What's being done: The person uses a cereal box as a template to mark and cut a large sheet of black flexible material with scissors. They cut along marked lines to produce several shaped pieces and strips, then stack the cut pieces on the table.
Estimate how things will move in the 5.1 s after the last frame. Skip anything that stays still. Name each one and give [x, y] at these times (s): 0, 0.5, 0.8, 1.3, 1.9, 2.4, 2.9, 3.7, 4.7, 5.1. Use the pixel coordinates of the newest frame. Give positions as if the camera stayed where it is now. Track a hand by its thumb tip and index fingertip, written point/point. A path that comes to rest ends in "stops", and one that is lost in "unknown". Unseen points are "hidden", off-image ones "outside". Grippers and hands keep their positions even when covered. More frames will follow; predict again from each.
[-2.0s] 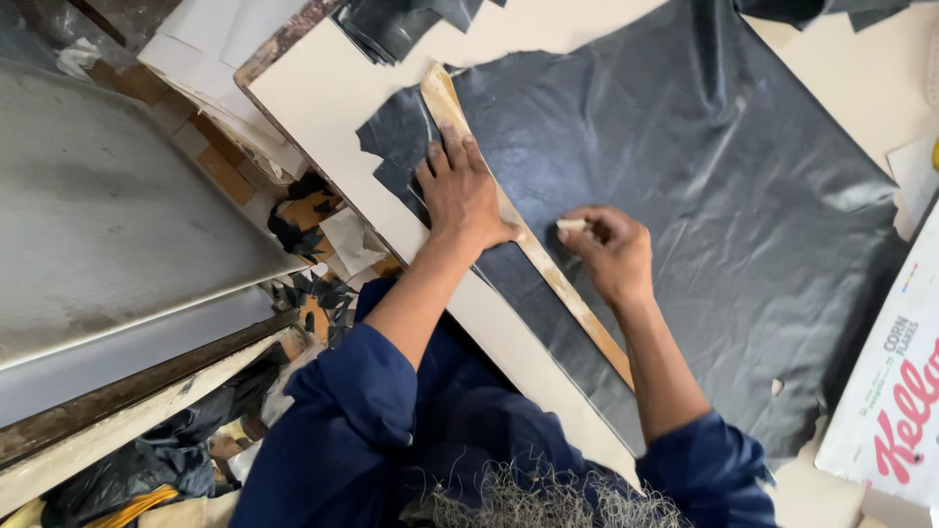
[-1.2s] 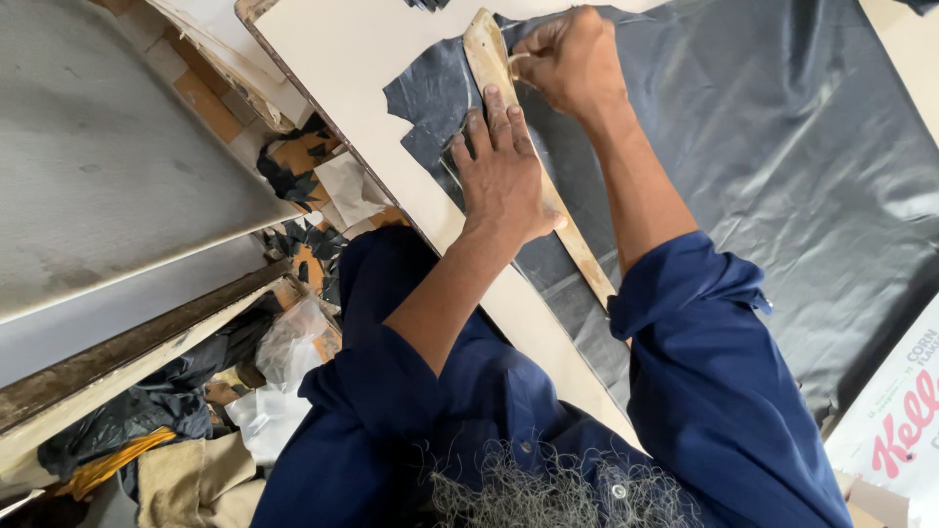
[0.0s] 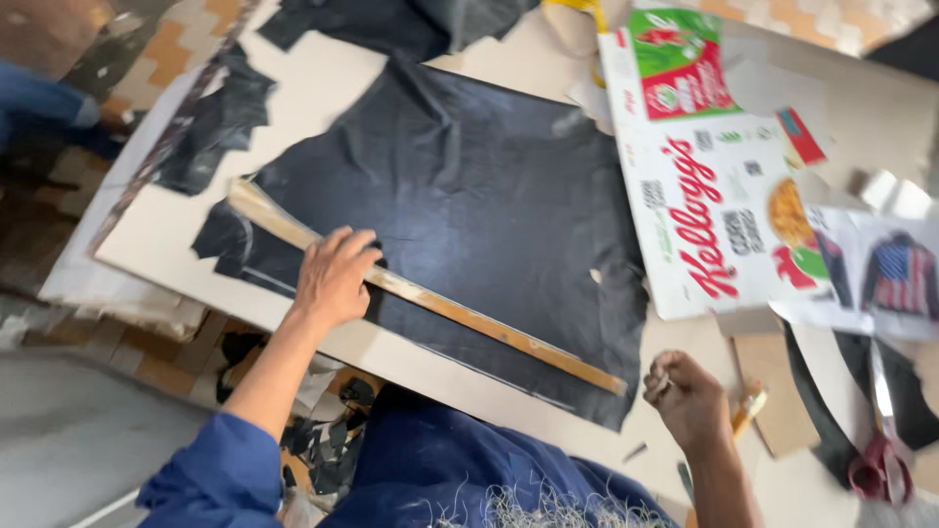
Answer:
curved wooden ruler: [418, 296] [407, 272] [549, 237] [600, 264] [661, 295] stops
white tailor's chalk: [659, 386] hidden hidden hidden hidden hidden hidden [595, 367] [594, 416] [606, 400]
Kellogg's cereal box template: [704, 176] [687, 163] [604, 185] [504, 212] [403, 256] [415, 251] [405, 230] [404, 237] [441, 251] [446, 250]
left hand: [357, 279]/[365, 245] [392, 267]/[393, 261] [526, 238]/[526, 235] [514, 393]/[484, 385] [330, 275]/[313, 235] [351, 272]/[333, 225] [368, 267]/[357, 223] [387, 286]/[378, 246] [330, 251]/[319, 225] [300, 254]/[284, 212]
right hand: [673, 354]/[659, 348] [680, 289]/[681, 291] [718, 314]/[722, 302] [609, 332]/[606, 326] [547, 366]/[550, 355] [571, 366]/[579, 383] [550, 349]/[570, 354] [592, 371]/[608, 362] [606, 402]/[608, 393] [586, 388]/[603, 376]

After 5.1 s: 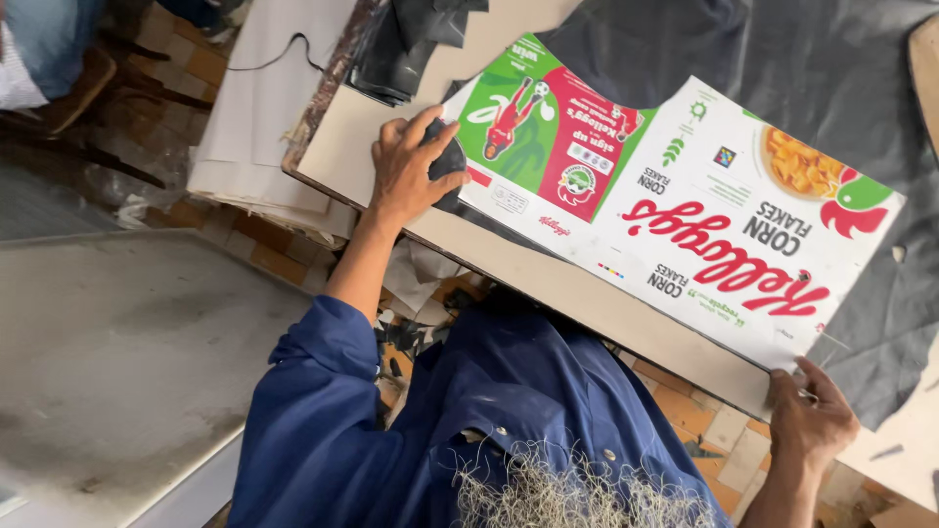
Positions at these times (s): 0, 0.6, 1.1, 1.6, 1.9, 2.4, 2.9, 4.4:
white tailor's chalk: [805, 393] [800, 388] [769, 393] hidden hidden hidden hidden hidden
Kellogg's cereal box template: [660, 198] [650, 181] [618, 187] [593, 189] [617, 184] [591, 167] [576, 184] [703, 218]
left hand: [465, 184]/[451, 131] [471, 169]/[449, 114] [460, 176]/[438, 134] [419, 172]/[404, 123] [494, 216]/[494, 176] [578, 292]/[594, 245] [570, 297]/[571, 272] [523, 224]/[516, 185]
right hand: [779, 374]/[805, 364] [773, 361]/[799, 351] [749, 366]/[771, 358] [745, 353]/[767, 344] [768, 368]/[785, 348] [860, 399]/[866, 389] [836, 397]/[838, 387] [856, 402]/[868, 394]

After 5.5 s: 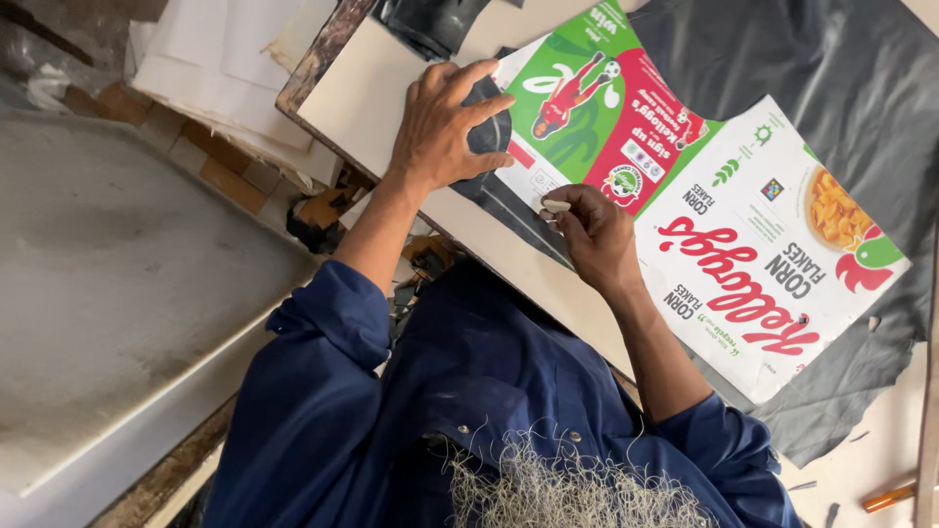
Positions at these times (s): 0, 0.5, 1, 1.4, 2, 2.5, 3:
white tailor's chalk: [555, 205] [514, 194] [642, 326] [752, 432] [914, 486] [813, 420] [703, 347]
Kellogg's cereal box template: [704, 213] [677, 195] [690, 223] [671, 261] [858, 290] outside outside
left hand: [518, 167]/[506, 101] [517, 169]/[505, 104] [509, 173]/[509, 113] [510, 174]/[527, 111] [510, 143]/[509, 110] [489, 139]/[486, 111] [494, 139]/[488, 114]
right hand: [564, 212]/[556, 195] [516, 201]/[515, 184] [639, 326]/[637, 312] [744, 434]/[753, 428] [888, 474]/[899, 478] [859, 509]/[867, 512] [703, 353]/[713, 342]

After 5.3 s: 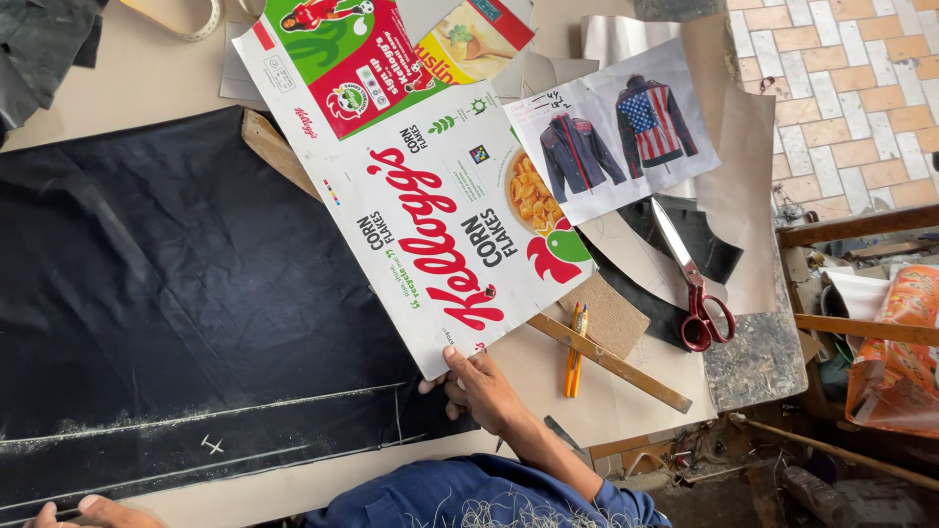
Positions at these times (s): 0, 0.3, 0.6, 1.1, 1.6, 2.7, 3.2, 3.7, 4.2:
Kellogg's cereal box template: [418, 176] [447, 164] [417, 163] [407, 165] [415, 170] [726, 133] [641, 114] stops
red-handled scissors: [691, 276] [691, 276] [691, 276] [691, 276] [691, 276] [691, 276] [741, 280] [786, 285] [509, 457]
left hand: [147, 470]/[111, 469] [132, 445]/[91, 447] [145, 429]/[104, 434] [184, 424]/[192, 408] [185, 422]/[203, 391] [183, 415]/[180, 390] [228, 436]/[235, 414] [410, 394]/[415, 393] [437, 414]/[428, 397]
right hand: [451, 347]/[433, 379] [475, 342]/[451, 365] [479, 324]/[466, 332] [484, 320]/[471, 333] [486, 323]/[474, 335] [656, 294]/[675, 291] unknown

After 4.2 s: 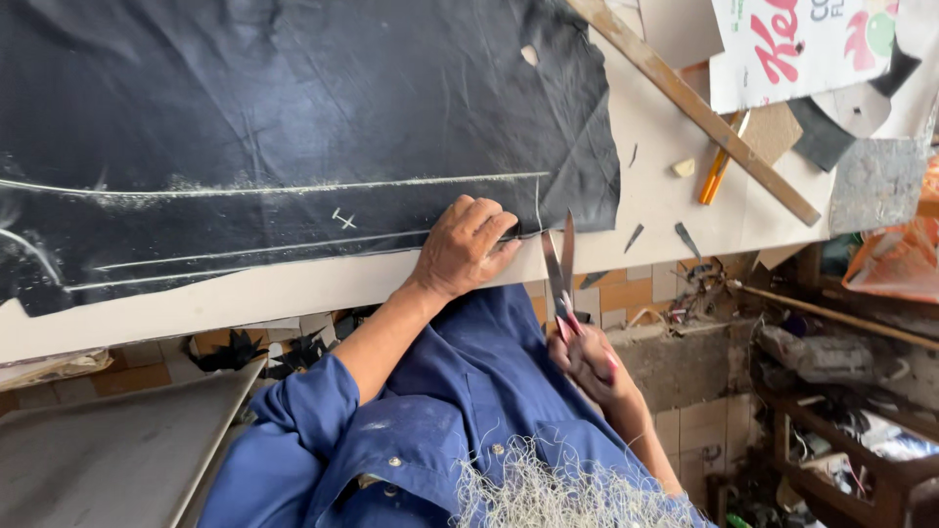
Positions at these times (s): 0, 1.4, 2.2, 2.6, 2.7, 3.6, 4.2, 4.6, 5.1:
red-handled scissors: [565, 301] [432, 290] [459, 242] [368, 250] [299, 275] [159, 297] [137, 265] [109, 236] [41, 241]
large black leather sheet: [308, 103] [311, 76] [417, 40] [397, 39] [401, 43] [343, 30] [321, 28] [311, 21] [276, 32]
left hand: [513, 246]/[512, 224] [501, 214]/[504, 208] [507, 196]/[509, 191] [505, 198]/[509, 187] [505, 200]/[508, 187] [506, 196]/[504, 189] [505, 194]/[502, 188] [503, 190]/[501, 185] [502, 184]/[497, 187]
right hand: [590, 339]/[571, 352] [620, 244]/[619, 269] [627, 166]/[657, 162] [594, 170]/[623, 159] [574, 163]/[604, 153] [485, 154]/[525, 146] [417, 151]/[460, 136] [368, 138]/[416, 127] [312, 143]/[361, 123]

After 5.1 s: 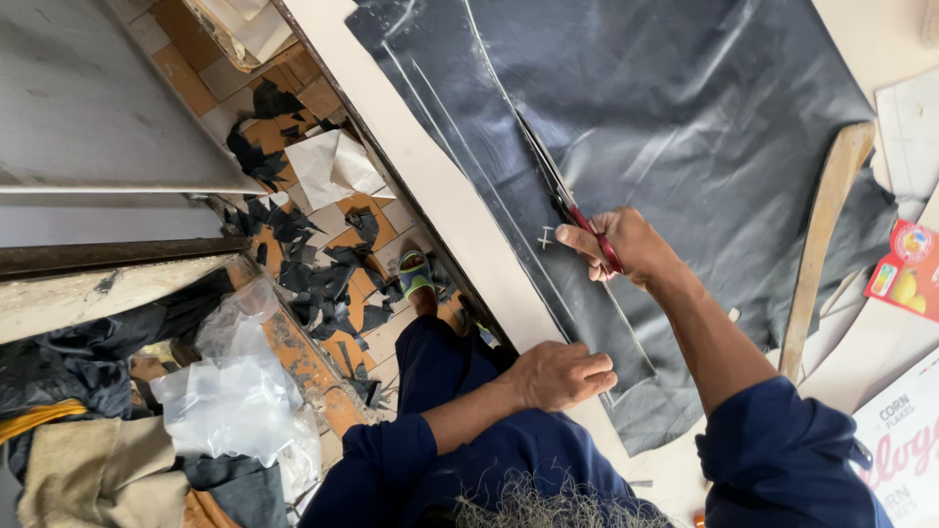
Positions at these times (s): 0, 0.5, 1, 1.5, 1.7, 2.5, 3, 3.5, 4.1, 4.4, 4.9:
red-handled scissors: [566, 201] [539, 174] [523, 143] [511, 114] [505, 116] [506, 66] [547, 266] [500, 190] [509, 197] [529, 194] [561, 173]
large black leather sheet: [646, 176] [617, 156] [612, 146] [643, 171] [647, 188] [681, 185] [744, 186] [718, 187] [698, 192] [695, 188] [684, 178]
left hand: [602, 384]/[595, 380] [587, 401]/[613, 383] [612, 411]/[641, 390] [631, 434]/[636, 419] [634, 442]/[633, 424] [627, 431]/[644, 425] [484, 156]/[491, 138] [521, 140]/[531, 129] [511, 138]/[519, 132] stops
right hand: [559, 226]/[590, 252] [531, 196]/[563, 226] [519, 164]/[545, 199] [510, 136]/[527, 180] [500, 132]/[520, 177] [494, 87]/[519, 130] [577, 291]/[553, 322] [487, 207]/[451, 218] [493, 215]/[473, 246] [524, 210]/[516, 256] [549, 193]/[559, 232]

